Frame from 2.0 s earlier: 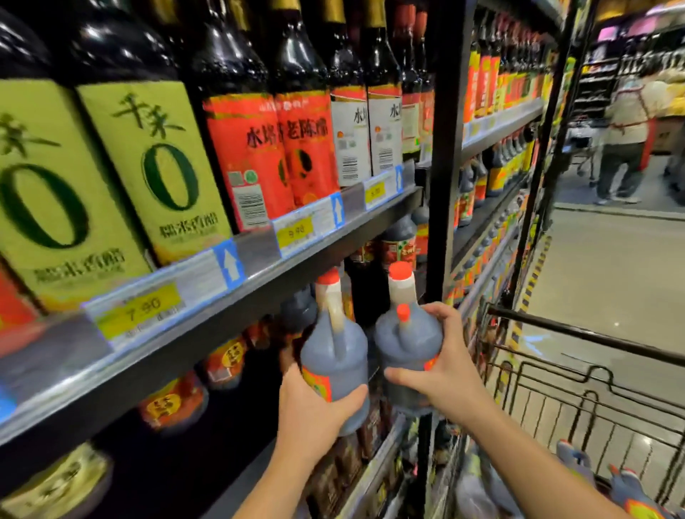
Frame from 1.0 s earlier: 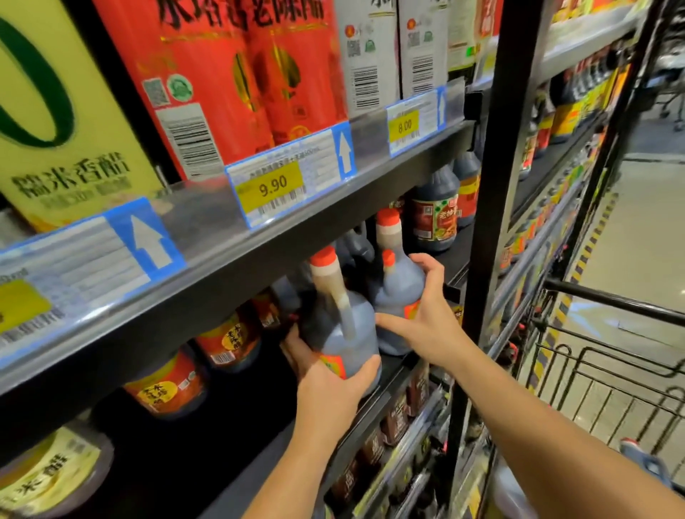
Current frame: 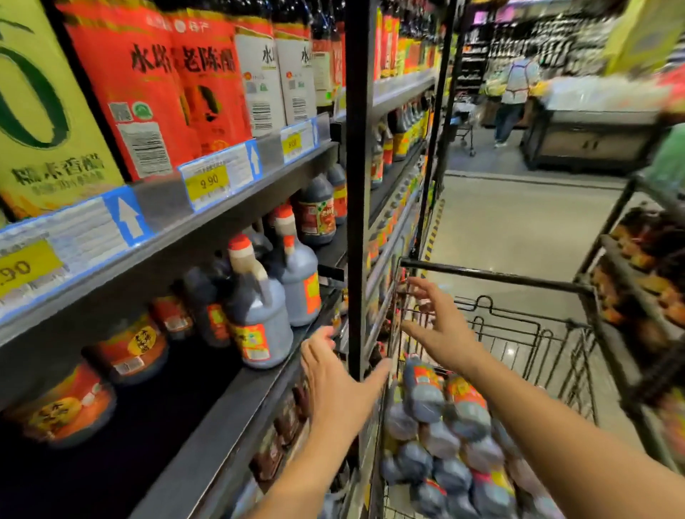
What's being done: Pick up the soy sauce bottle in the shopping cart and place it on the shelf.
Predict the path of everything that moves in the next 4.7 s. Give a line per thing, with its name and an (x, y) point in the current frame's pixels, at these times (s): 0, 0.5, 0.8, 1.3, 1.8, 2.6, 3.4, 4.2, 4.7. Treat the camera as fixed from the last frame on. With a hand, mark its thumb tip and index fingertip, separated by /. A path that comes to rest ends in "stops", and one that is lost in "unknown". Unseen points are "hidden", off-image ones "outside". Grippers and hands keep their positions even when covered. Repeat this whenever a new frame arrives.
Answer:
dark soy sauce jug with orange label: (422, 387) (422, 387) (422, 387) (419, 386) (421, 388) (423, 389) (300, 386) (56, 491) (79, 438)
dark soy sauce jug with orange label: hidden (508, 409) (508, 409) (504, 406) (505, 406) (520, 401) (423, 351) (186, 407) (160, 362)
left hand: (388, 361)/(336, 331) (446, 376)/(407, 351) (445, 381)/(410, 366) (443, 388)/(400, 371) (440, 395)/(407, 373) (447, 404)/(402, 361) (355, 422)/(273, 348) (126, 484)/outside (136, 437)/outside
right hand: (400, 321)/(408, 279) (513, 377)/(526, 360) (507, 394)/(532, 387) (488, 395)/(519, 391) (486, 402)/(518, 389) (501, 411)/(530, 383) (395, 392)/(431, 311) (149, 461)/(197, 355) (128, 400)/(193, 318)

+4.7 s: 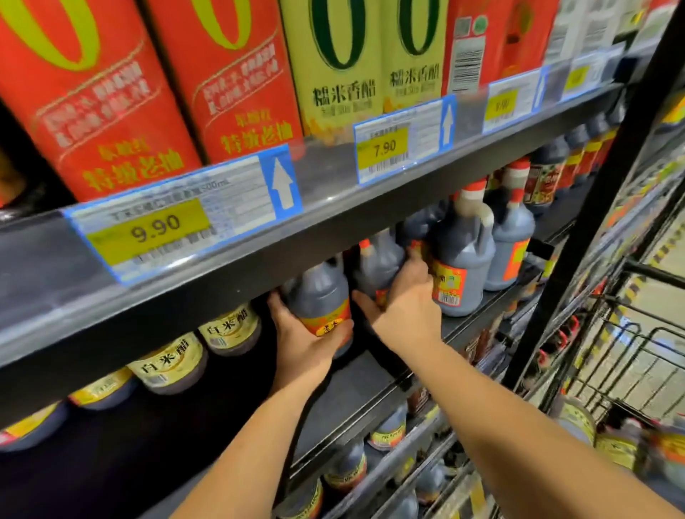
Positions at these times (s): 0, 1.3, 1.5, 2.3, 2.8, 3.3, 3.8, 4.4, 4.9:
dark soy sauce jug with orange label: (320, 305) (322, 286) stops
dark soy sauce jug with orange label: (380, 273) (391, 254) stops
dark soy sauce jug with orange label: (666, 455) (666, 455) (666, 455) (666, 455) (672, 469) outside (684, 453) (552, 377) (402, 347)
dark soy sauce jug with orange label: outside outside outside outside outside outside outside outside (515, 337)
left hand: (351, 322)/(275, 282) (435, 350)/(382, 312) (524, 371)/(472, 326) outside/(647, 411) outside/(642, 423) outside/(673, 439) outside/(670, 409) (609, 419)/(551, 332) (446, 380)/(385, 315)
right hand: (355, 292)/(411, 246) (459, 306)/(478, 282) (568, 343)/(590, 319) outside outside outside outside (672, 438)/outside (484, 368)/(531, 287)

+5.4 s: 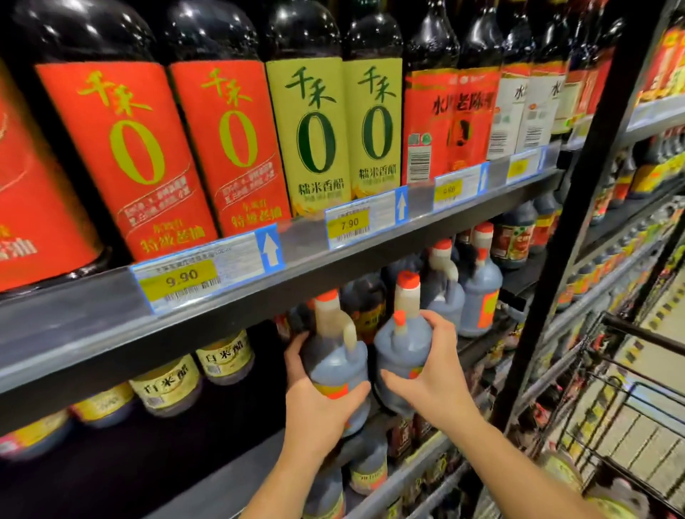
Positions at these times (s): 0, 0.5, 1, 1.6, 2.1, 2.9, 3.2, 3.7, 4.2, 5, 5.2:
dark soy sauce jug with orange label: (335, 362) (344, 354) (345, 348) (343, 360) stops
dark soy sauce jug with orange label: (404, 348) (399, 331) (398, 325) (398, 332) stops
pale rice vinegar jug with yellow label: outside outside outside outside outside outside outside outside (649, 518) (608, 502) outside
left hand: (366, 379)/(309, 331) (379, 380)/(323, 328) (381, 381)/(318, 323) (365, 423)/(297, 362) (491, 490)/(444, 415) outside/(618, 483) outside/(605, 481) outside/(601, 479) outside/(612, 480) outside/(555, 406) outside/(461, 412)
right hand: (381, 365)/(413, 314) (377, 353)/(413, 303) (378, 352)/(416, 302) (397, 364)/(424, 304) (503, 443)/(537, 395) outside outside outside outside outside outside

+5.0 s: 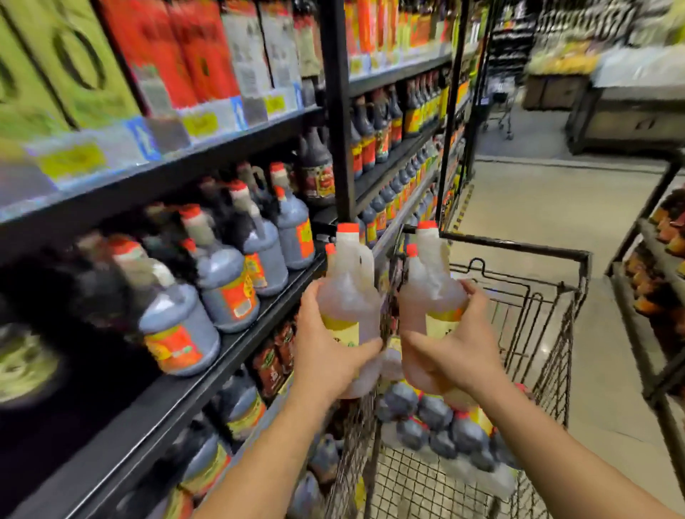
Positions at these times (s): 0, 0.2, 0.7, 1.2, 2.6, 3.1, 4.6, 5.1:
pale rice vinegar jug with yellow label: (349, 316) (270, 342) outside outside outside outside hidden hidden
pale rice vinegar jug with yellow label: (431, 312) (369, 326) (140, 419) (61, 399) (31, 357) (33, 368) hidden hidden
left hand: (383, 340)/(333, 280) (320, 370)/(249, 299) (66, 489)/outside outside (33, 421)/outside (12, 451)/outside (426, 354)/(410, 340) (419, 365)/(397, 333)
right hand: (400, 334)/(454, 281) (333, 359)/(393, 277) (102, 486)/(165, 348) (14, 456)/(90, 340) (9, 389)/(68, 316) (73, 389)/(76, 309) (463, 373)/(481, 359) (447, 363)/(487, 362)

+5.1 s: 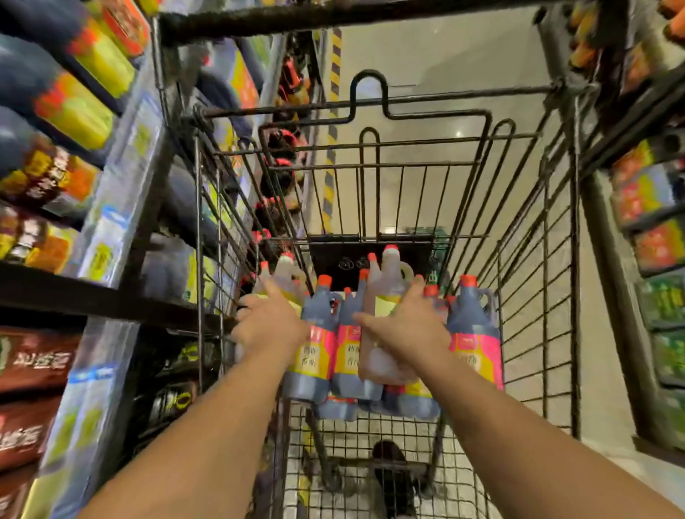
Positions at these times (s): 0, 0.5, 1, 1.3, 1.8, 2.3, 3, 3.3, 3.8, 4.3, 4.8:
pale rice vinegar jug with yellow label: (278, 300) (281, 302) (284, 346) (201, 467) hidden hidden hidden hidden hidden hidden hidden
pale rice vinegar jug with yellow label: (386, 316) (386, 315) (397, 345) (384, 426) hidden hidden hidden hidden hidden hidden hidden
left hand: (311, 321)/(260, 278) (309, 321)/(259, 281) (320, 376)/(239, 317) outside/(100, 472) unknown
right hand: (354, 314)/(417, 274) (360, 319)/(412, 287) (362, 372)/(424, 303) outside/(411, 401) unknown

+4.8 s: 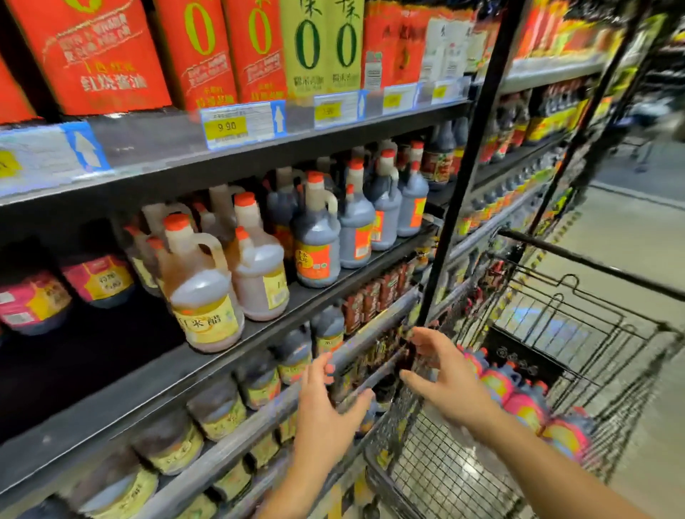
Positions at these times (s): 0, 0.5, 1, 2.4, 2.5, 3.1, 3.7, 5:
black wire shopping cart: (519, 391) (519, 391) (519, 391) (539, 392) (536, 394) (520, 444) outside outside
left hand: (370, 387)/(338, 350) (622, 469)/(588, 432) (656, 487)/(617, 460) (615, 469)/(580, 491) (617, 477)/(583, 498) outside outside outside
right hand: (399, 368)/(410, 327) outside outside (623, 425)/(627, 417) (629, 432)/(626, 422) (650, 502)/(612, 473) outside outside

